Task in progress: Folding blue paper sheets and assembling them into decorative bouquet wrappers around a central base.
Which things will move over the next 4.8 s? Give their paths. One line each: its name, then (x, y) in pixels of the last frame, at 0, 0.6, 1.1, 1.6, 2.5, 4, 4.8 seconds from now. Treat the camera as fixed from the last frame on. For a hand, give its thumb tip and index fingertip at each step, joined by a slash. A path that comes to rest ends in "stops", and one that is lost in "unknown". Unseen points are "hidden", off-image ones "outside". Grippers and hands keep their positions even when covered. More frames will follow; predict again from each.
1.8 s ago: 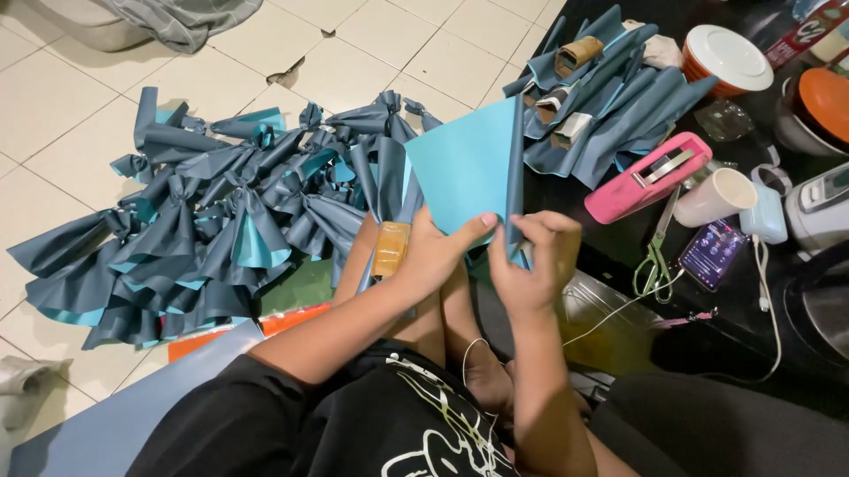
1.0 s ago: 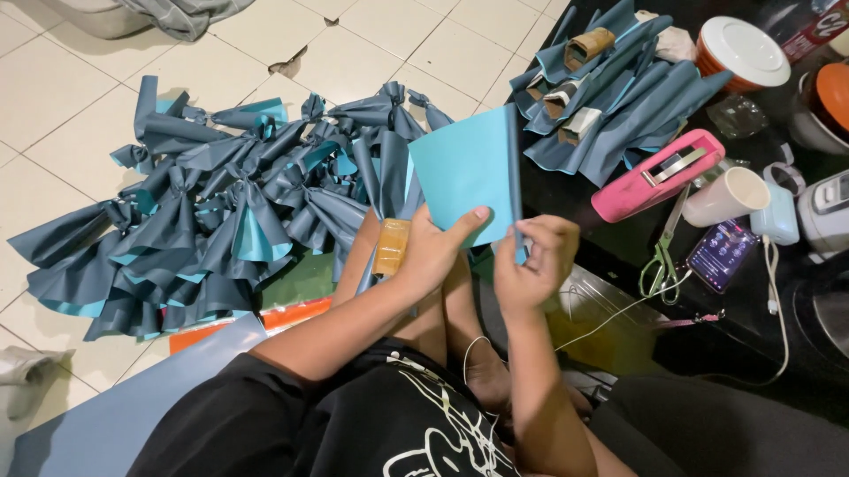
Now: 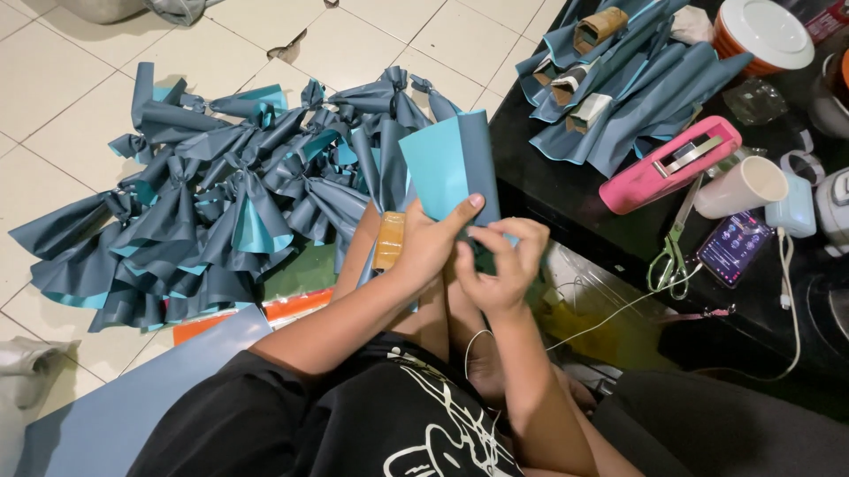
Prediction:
two-tone blue paper sheet: (454, 168) (464, 185) (448, 202) (447, 203) (486, 202) (451, 217) (445, 213)
blue paper bouquet wrapper with brown taped base: (391, 215) (391, 215) (391, 215) (391, 215) (391, 215) (410, 234) (407, 233)
left hand: (484, 195)/(462, 203) (487, 211)/(473, 217) (475, 202)/(444, 220) (472, 203)/(434, 223) (363, 210)/(354, 206) (415, 262)/(388, 247) (407, 262)/(376, 247)
right hand: (459, 239)/(470, 232) (473, 230)/(485, 217) (456, 245)/(465, 235) (458, 246)/(465, 238) (483, 235)/(488, 225) (427, 258)/(429, 251) (424, 256)/(427, 248)

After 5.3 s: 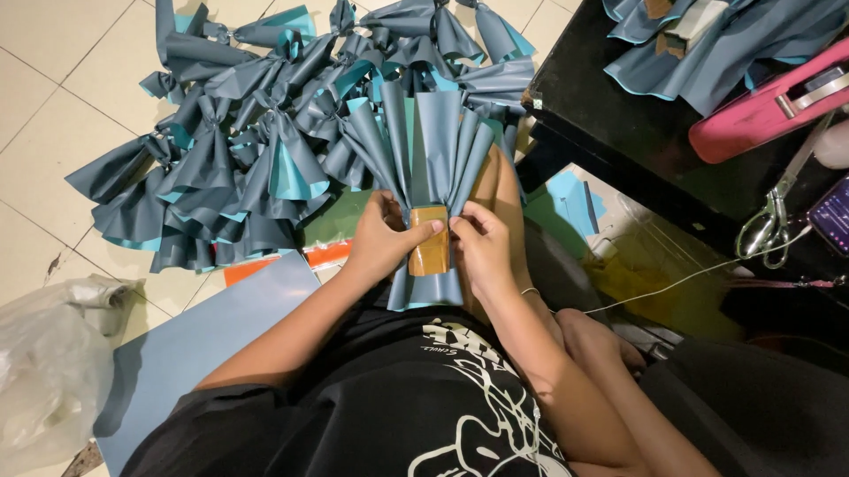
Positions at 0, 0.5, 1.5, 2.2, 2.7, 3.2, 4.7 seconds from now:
two-tone blue paper sheet: (472, 166) (534, 137) (595, 131) (561, 91) (560, 94) hidden hidden
blue paper bouquet wrapper with brown taped base: (427, 204) (451, 161) (486, 149) (483, 143) (496, 147) (437, 184) (451, 220)
left hand: (439, 229)/(398, 205) (461, 226)/(433, 175) (497, 224)/(474, 169) (518, 210)/(472, 156) (502, 223)/(469, 168) (442, 188)/(431, 149) (405, 225)/(414, 194)
right hand: (450, 219)/(451, 207) (482, 205)/(487, 196) (515, 198)/(529, 194) (482, 215)/(532, 187) (479, 216)/(524, 183) (456, 260)/(499, 205) (477, 265)/(493, 216)

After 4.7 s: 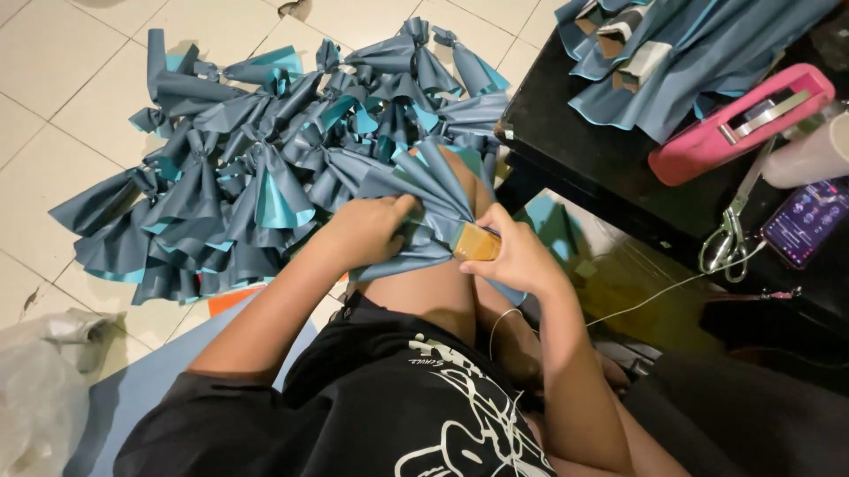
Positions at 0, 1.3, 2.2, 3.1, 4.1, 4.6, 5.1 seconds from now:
blue paper bouquet wrapper with brown taped base: (438, 225) (582, 140) (619, 144) (636, 154) (698, 167) (728, 167) (702, 134)
left hand: (398, 238)/(406, 209) (740, 131)/(704, 128) (586, 211)/(587, 222) (555, 175)/(553, 150) (665, 178)/(666, 181) (626, 190)/(603, 191) (689, 211)/(653, 218)
right hand: (465, 273)/(480, 228) (589, 224)/(623, 197) (589, 203)/(643, 188) (617, 229)/(655, 207) (648, 235)/(712, 218) (673, 230)/(744, 231) (659, 198)/(713, 209)

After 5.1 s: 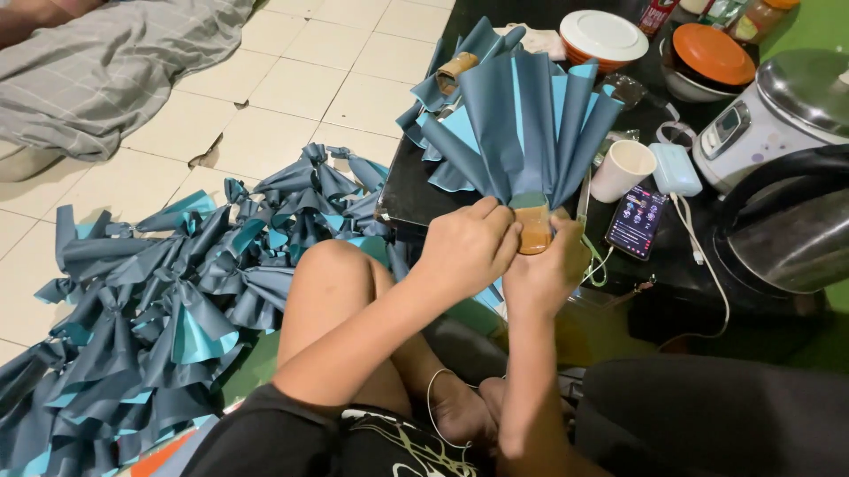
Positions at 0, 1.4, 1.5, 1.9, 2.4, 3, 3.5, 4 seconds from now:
blue paper bouquet wrapper with brown taped base: (525, 172) (341, 250) (329, 247) (401, 169) (423, 177) stops
left hand: (516, 222)/(501, 233) (347, 250)/(328, 238) (332, 253)/(315, 246) (392, 168)/(379, 172) (425, 184)/(388, 166) (387, 168)/(367, 164) (380, 169)/(361, 161) (432, 238)/(426, 207)
right hand: (515, 222)/(547, 219) (438, 288)/(444, 281) (465, 297)/(472, 300) (485, 297)/(495, 306) (472, 292)/(491, 298) (453, 309)/(474, 298) (479, 319)/(483, 321) (475, 312)/(482, 313)

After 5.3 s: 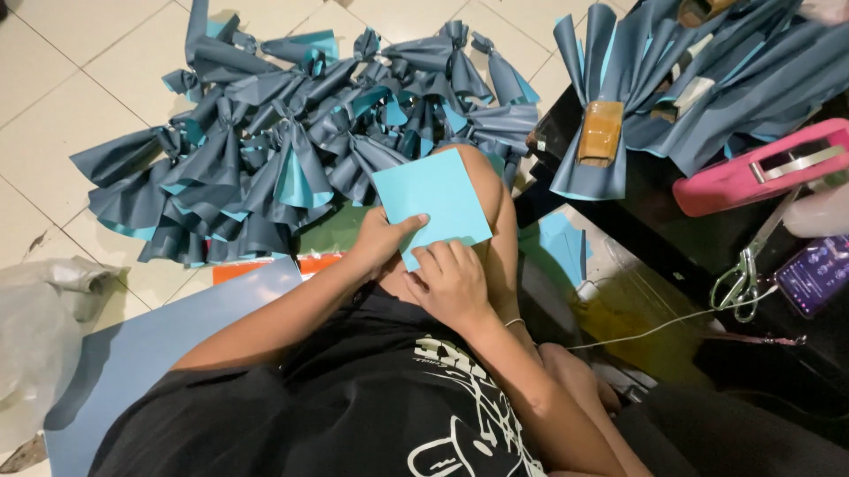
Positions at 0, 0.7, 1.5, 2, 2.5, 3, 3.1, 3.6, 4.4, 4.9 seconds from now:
two-tone blue paper sheet: (432, 204) (434, 231) (448, 207) (452, 205) (459, 197) (456, 194) (457, 198) (446, 199) (445, 171) (457, 174)
left hand: (423, 219)/(416, 220) (428, 207)/(410, 204) (433, 241)/(421, 235) (432, 226)/(423, 219) (445, 253)/(448, 226) (452, 233)/(445, 216) (440, 242)/(441, 212) (394, 166)/(389, 157) (477, 198)/(468, 189) (473, 202)/(467, 170)
right hand: (408, 266)/(415, 245) (479, 258)/(464, 228) (465, 242)/(485, 247) (477, 228)/(482, 233) (465, 224)/(500, 192) (464, 232)/(465, 224) (467, 228)/(469, 223) (481, 215)/(483, 211) (477, 211)/(496, 198) (491, 215)/(505, 205)

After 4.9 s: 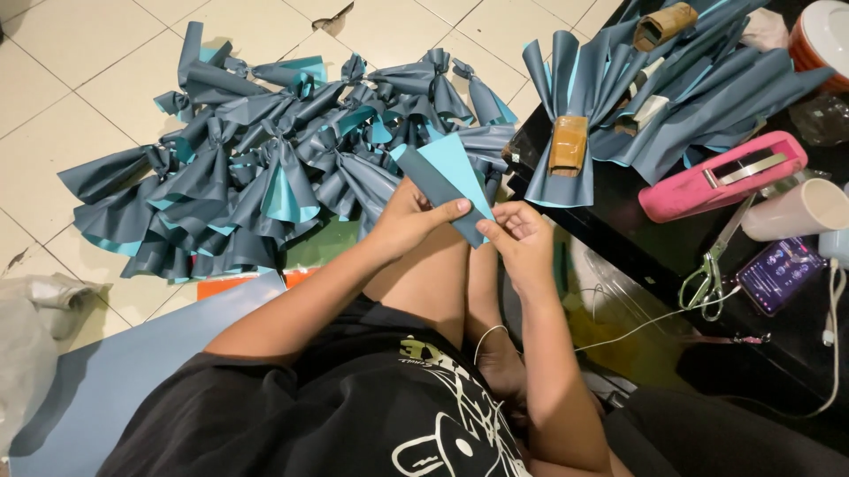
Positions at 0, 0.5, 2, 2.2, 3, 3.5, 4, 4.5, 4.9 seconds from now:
blue paper bouquet wrapper with brown taped base: (570, 118) (570, 118) (570, 118) (570, 118) (585, 175) (571, 182) (564, 184) (562, 179) (559, 177)
two-tone blue paper sheet: (446, 183) (461, 179) (496, 238) (469, 209) (532, 154) (547, 148) (542, 152) (545, 148) (543, 144)
left hand: (461, 208)/(455, 180) (479, 211)/(463, 187) (461, 278)/(462, 274) (447, 256)/(445, 254) (528, 196)/(513, 201) (540, 198)/(530, 201) (535, 196)/(537, 195) (537, 194)/(536, 195) (537, 192)/(542, 189)
right hand: (476, 222)/(490, 214) (479, 220)/(489, 215) (529, 209)/(536, 191) (586, 144)/(598, 150) (573, 203)/(572, 211) (567, 202)/(568, 203) (561, 205)/(567, 205) (557, 200)/(565, 210) (547, 200)/(563, 208)

